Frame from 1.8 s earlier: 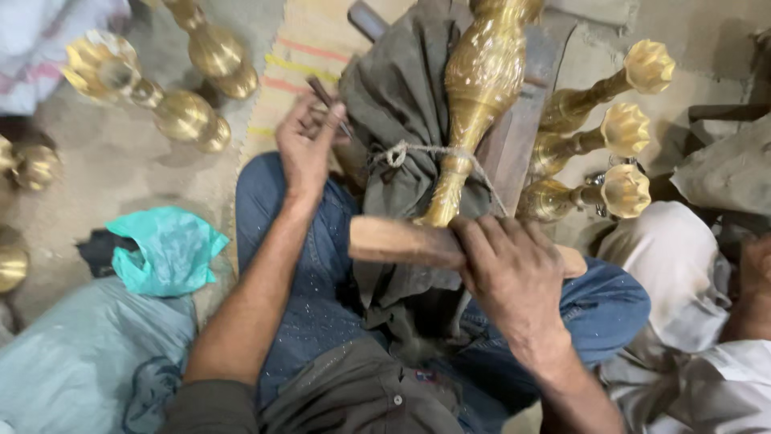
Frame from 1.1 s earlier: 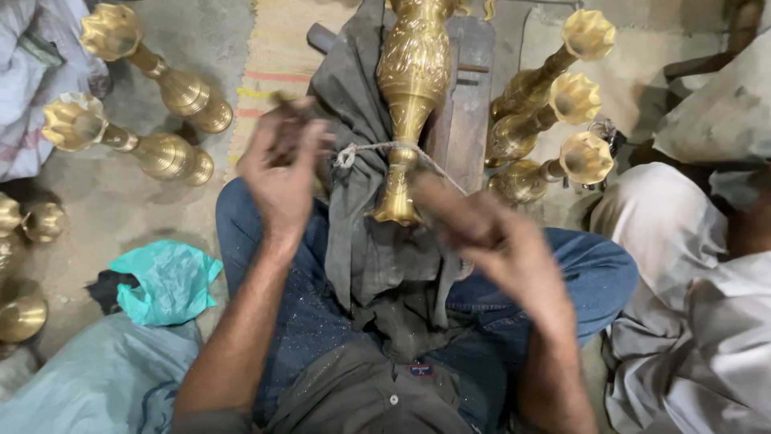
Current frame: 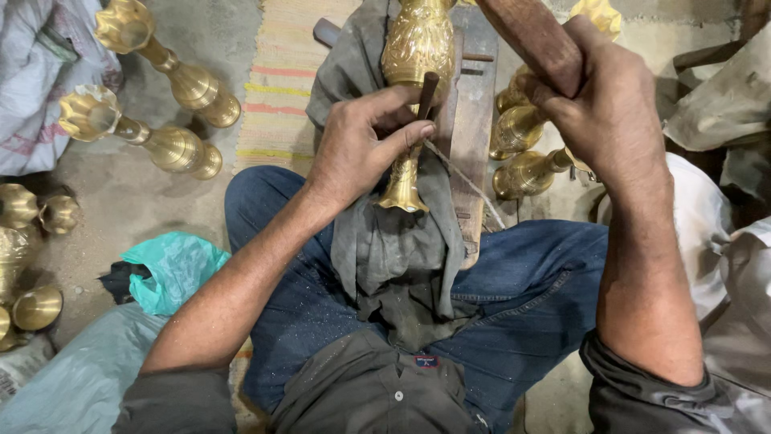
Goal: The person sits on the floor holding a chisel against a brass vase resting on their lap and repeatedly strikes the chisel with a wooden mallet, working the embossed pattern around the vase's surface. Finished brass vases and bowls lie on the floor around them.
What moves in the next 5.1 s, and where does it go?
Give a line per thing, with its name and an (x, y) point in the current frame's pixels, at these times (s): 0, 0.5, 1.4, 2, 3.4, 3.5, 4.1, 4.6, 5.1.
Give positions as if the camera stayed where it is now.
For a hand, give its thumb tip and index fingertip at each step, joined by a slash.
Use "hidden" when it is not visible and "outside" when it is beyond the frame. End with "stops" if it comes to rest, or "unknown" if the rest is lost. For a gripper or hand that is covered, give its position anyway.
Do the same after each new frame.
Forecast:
wooden mallet stick: (545, 51) (524, 71) (488, 62) (486, 73) (495, 87) (501, 78) (488, 107) (484, 101) (493, 76)
small metal chisel: (426, 104) (418, 115) (400, 114) (393, 110) (421, 123) (421, 122) (418, 121) (417, 118) (410, 118)
left hand: (427, 130)/(423, 98) (420, 142)/(414, 115) (404, 141)/(396, 111) (395, 137)/(392, 103) (421, 151)/(413, 118) (421, 151)/(413, 119) (420, 149)/(408, 119) (417, 151)/(407, 122) (413, 144)/(405, 116)
right hand: (525, 85)/(554, 52) (509, 111)/(531, 73) (499, 121)/(513, 81) (496, 109)/(512, 77) (499, 121)/(517, 87) (496, 121)/(514, 85) (499, 138)/(502, 89) (499, 132)/(502, 90) (488, 124)/(495, 84)

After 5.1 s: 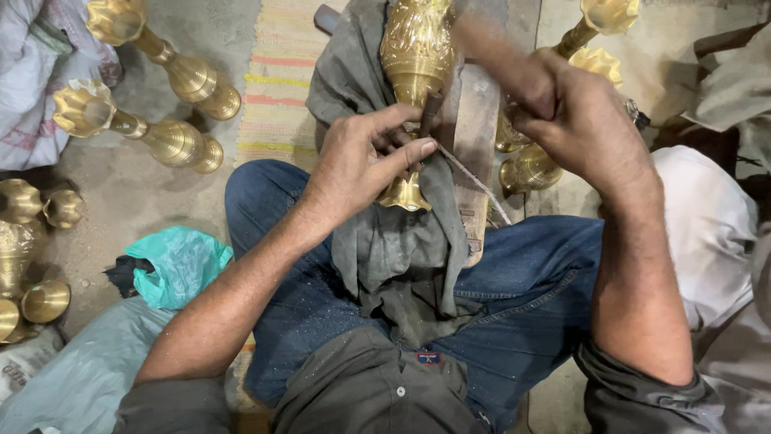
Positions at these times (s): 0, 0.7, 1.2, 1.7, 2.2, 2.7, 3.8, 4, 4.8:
wooden mallet stick: (520, 75) (494, 76) (467, 99) (442, 311) (399, 361) (399, 361) (391, 337) (412, 332) outside
small metal chisel: (428, 119) (410, 123) (398, 123) (234, 101) (207, 113) (229, 114) (253, 109) (230, 98) (437, 118)
engraved brass vase: (416, 75) (416, 75) (416, 75) (416, 75) (416, 75) (416, 75) (416, 75) (416, 75) (390, 47)
knotted rope loop: (446, 153) (446, 153) (446, 153) (446, 153) (446, 153) (399, 126) (395, 144) stops
left hand: (430, 148)/(422, 117) (416, 152)/(408, 123) (401, 150)/(395, 124) (242, 78)/(231, 66) (220, 89)/(214, 76) (248, 89)/(241, 71) (272, 99)/(261, 83) (255, 94)/(239, 75) (452, 144)/(452, 105)
right hand: (511, 125)/(519, 81) (503, 132)/(509, 88) (491, 126)/(504, 98) (460, 327)/(455, 299) (350, 172)/(356, 128) (377, 150)/(376, 129) (386, 358)/(394, 324) (419, 350)/(417, 313) outside

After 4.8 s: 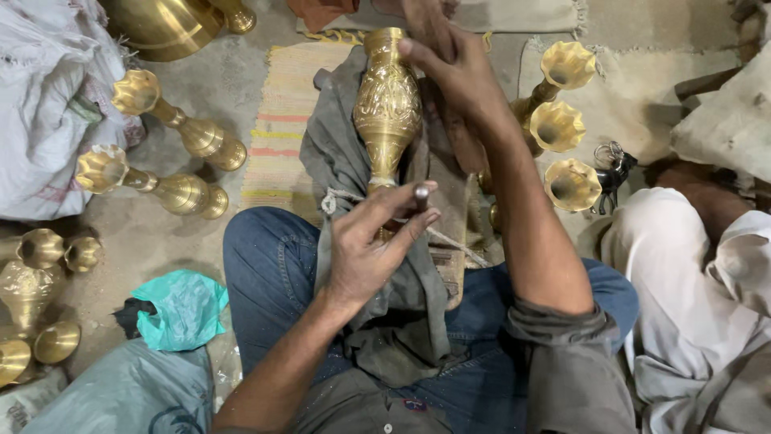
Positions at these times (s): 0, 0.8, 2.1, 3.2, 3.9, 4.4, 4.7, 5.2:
wooden mallet stick: (446, 75) (506, 48) (492, 68) (452, 79) (444, 91) (447, 81) (459, 76) (451, 81)
small metal chisel: (417, 200) (341, 131) (383, 121) stops
left hand: (432, 221)/(428, 190) (358, 147)/(346, 118) (394, 141)/(381, 109) stops
right hand: (396, 39)/(407, 14) (446, 32)/(461, 35) (480, 98)/(501, 64) (495, 111)/(501, 89) (491, 103)/(495, 76) (492, 109)/(494, 79) (490, 105)/(497, 74) (496, 89)/(507, 76)

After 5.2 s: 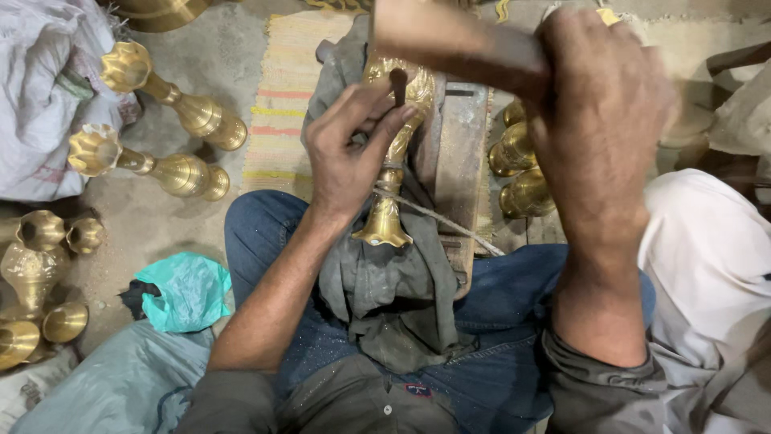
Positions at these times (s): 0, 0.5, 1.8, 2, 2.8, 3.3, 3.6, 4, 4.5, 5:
wooden mallet stick: (484, 51) (489, 57) (552, 28) (489, 43) (507, 40) (473, 47) (527, 36) (510, 38) (469, 50) (477, 43)
small metal chisel: (399, 92) (416, 104) (416, 81) (414, 81) (415, 81) (414, 86) (416, 81) (416, 81) (417, 83) (412, 79)
left hand: (412, 116)/(400, 83) (420, 126)/(414, 98) (416, 112)/(412, 72) stops
right hand: (534, 60)/(550, 45) (534, 70)/(542, 16) (518, 56)/(540, 25) (515, 63)/(530, 39) (489, 67)/(511, 28) (494, 62)/(514, 28) (502, 58)/(514, 36) (497, 63)/(512, 35) (496, 66)/(510, 48) (519, 60)/(531, 34)

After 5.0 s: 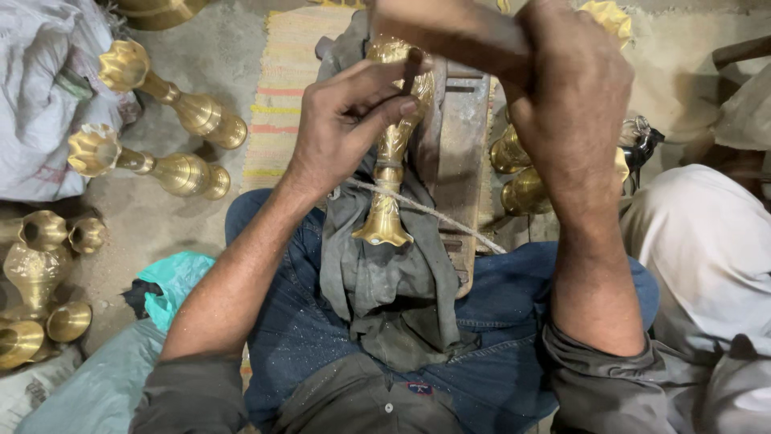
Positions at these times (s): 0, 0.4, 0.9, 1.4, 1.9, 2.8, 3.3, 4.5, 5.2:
wooden mallet stick: (476, 39) (529, 28) (477, 37) (493, 34) (527, 28) (480, 52) (509, 26) (474, 36) (476, 38)
small metal chisel: (410, 76) (424, 76) (428, 74) (431, 71) (419, 92) (423, 87) stops
left hand: (413, 110)/(413, 70) (417, 109)/(418, 71) (425, 106)/(417, 90) (429, 103)/(417, 78) (415, 119)/(414, 85) (418, 121)/(414, 95) (415, 110)/(418, 73) (417, 117)/(422, 76) (414, 118)/(417, 78)
right hand: (518, 56)/(531, 29) (521, 61)/(532, 33) (507, 68)/(526, 46) (513, 67)/(532, 34) (514, 50)/(531, 7) (506, 75)/(524, 26) (502, 58)/(528, 33) (492, 60)/(506, 41) (488, 54)/(503, 15)

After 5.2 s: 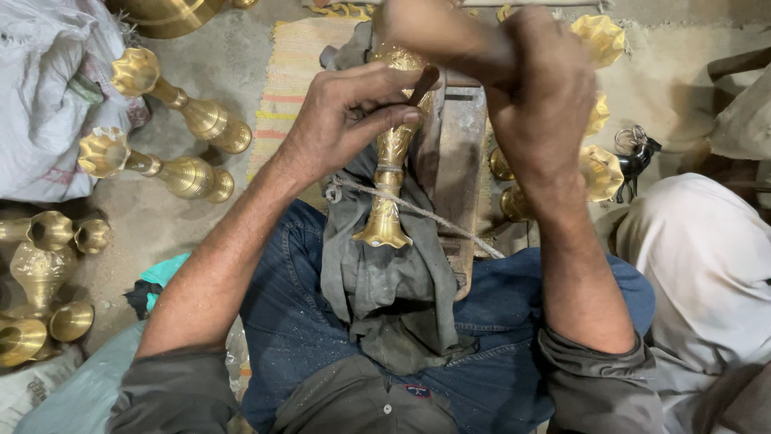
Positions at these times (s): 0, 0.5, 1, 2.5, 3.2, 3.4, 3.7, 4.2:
wooden mallet stick: (472, 46) (493, 38) (471, 51) (529, 40) (513, 37) (505, 41) (476, 61) (406, 46)
small metal chisel: (420, 89) (420, 90) (415, 89) (425, 87) (411, 98) (406, 99) (405, 96) (316, 161)
left hand: (414, 121)/(417, 83) (411, 121)/(415, 83) (411, 115)/(413, 83) (419, 122)/(430, 83) (406, 125)/(415, 90) (401, 127)/(406, 94) (404, 116)/(406, 85) (327, 165)/(317, 139)
right hand: (484, 61)/(497, 25) (482, 70)/(505, 9) (510, 67)/(518, 33) (508, 40)/(536, 22) (503, 73)/(512, 26) (491, 64)/(511, 40) (505, 69)/(514, 50) (379, 89)/outside

